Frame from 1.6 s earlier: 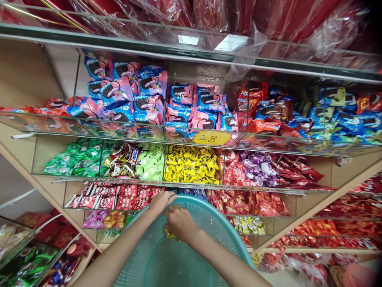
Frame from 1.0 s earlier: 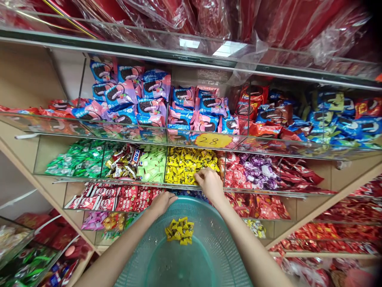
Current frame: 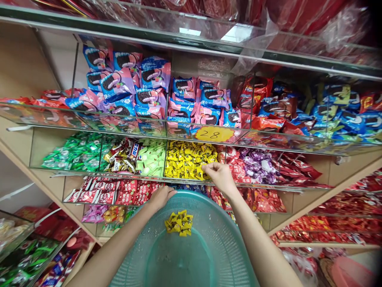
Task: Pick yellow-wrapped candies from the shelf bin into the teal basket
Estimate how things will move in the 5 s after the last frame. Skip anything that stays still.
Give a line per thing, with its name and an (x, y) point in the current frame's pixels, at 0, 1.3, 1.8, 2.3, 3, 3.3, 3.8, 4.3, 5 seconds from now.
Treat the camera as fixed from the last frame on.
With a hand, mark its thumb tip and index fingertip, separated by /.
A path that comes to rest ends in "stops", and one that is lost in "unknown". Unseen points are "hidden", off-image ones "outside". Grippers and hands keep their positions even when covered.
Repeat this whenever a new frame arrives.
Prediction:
yellow-wrapped candy: hidden hidden (194, 166) (185, 211) stops
yellow-wrapped candy: hidden hidden hidden hidden hidden hidden hidden (203, 168) (175, 212)
right hand: (202, 165)/(204, 171) (186, 179)/(188, 186) (194, 165)/(194, 171) (187, 207)/(187, 212) (191, 206)/(190, 206) (191, 190)/(191, 195) (202, 167)/(203, 174) (202, 167)/(203, 172) (179, 211)/(181, 216)

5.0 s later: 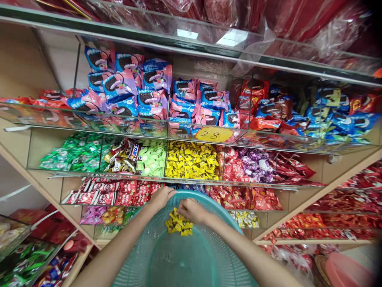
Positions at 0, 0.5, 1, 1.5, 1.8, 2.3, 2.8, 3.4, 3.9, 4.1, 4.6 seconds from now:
teal plastic basket: (183, 250) (182, 250) (185, 249) (187, 248) (188, 247) (186, 252) (183, 249) (186, 246) (189, 244) (190, 243) (187, 249)
yellow-wrapped candy: (175, 212) (166, 233) stops
yellow-wrapped candy: hidden hidden hidden hidden (199, 171) (181, 189) (171, 220) hidden hidden hidden hidden
yellow-wrapped candy: hidden hidden hidden hidden hidden hidden hidden hidden hidden (182, 162) (169, 208)
right hand: (179, 210)/(181, 216) (168, 230)/(171, 232) (176, 201)/(177, 204) (198, 171)/(202, 178) (199, 172)/(200, 176) (190, 186)/(191, 191) (175, 219)/(176, 222) (171, 210)/(172, 211) (183, 165)/(182, 164) (182, 163)/(182, 165) (175, 201)/(174, 203)

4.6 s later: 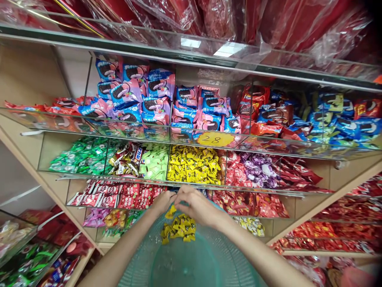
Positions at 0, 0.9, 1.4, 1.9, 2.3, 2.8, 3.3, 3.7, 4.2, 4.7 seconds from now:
yellow-wrapped candy: hidden hidden hidden (194, 163) (176, 197) (177, 220) hidden hidden hidden hidden
yellow-wrapped candy: hidden hidden hidden hidden hidden hidden hidden hidden (189, 169) (183, 201)
right hand: (177, 205)/(176, 207) (170, 217)/(174, 217) (193, 167)/(194, 165) (193, 161)/(193, 162) (184, 201)/(183, 202) (179, 219)/(180, 220) (176, 208)/(179, 205) (190, 169)/(184, 167) (191, 171)/(189, 173) (191, 197)/(186, 199)

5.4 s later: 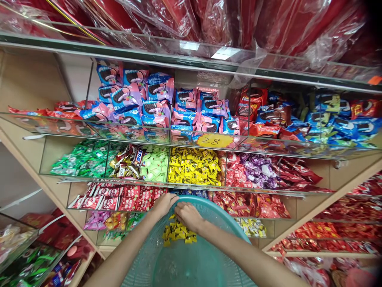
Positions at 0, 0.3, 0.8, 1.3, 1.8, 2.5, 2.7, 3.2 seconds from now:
yellow-wrapped candy: hidden hidden hidden (188, 166) (185, 183) (187, 213) stops
right hand: (179, 214)/(177, 216) (180, 216)/(178, 217) (189, 174)/(187, 173) (189, 165)/(189, 167) (188, 178)/(187, 180) (193, 209)/(190, 212) (192, 211)/(190, 217) (185, 182)/(182, 183)

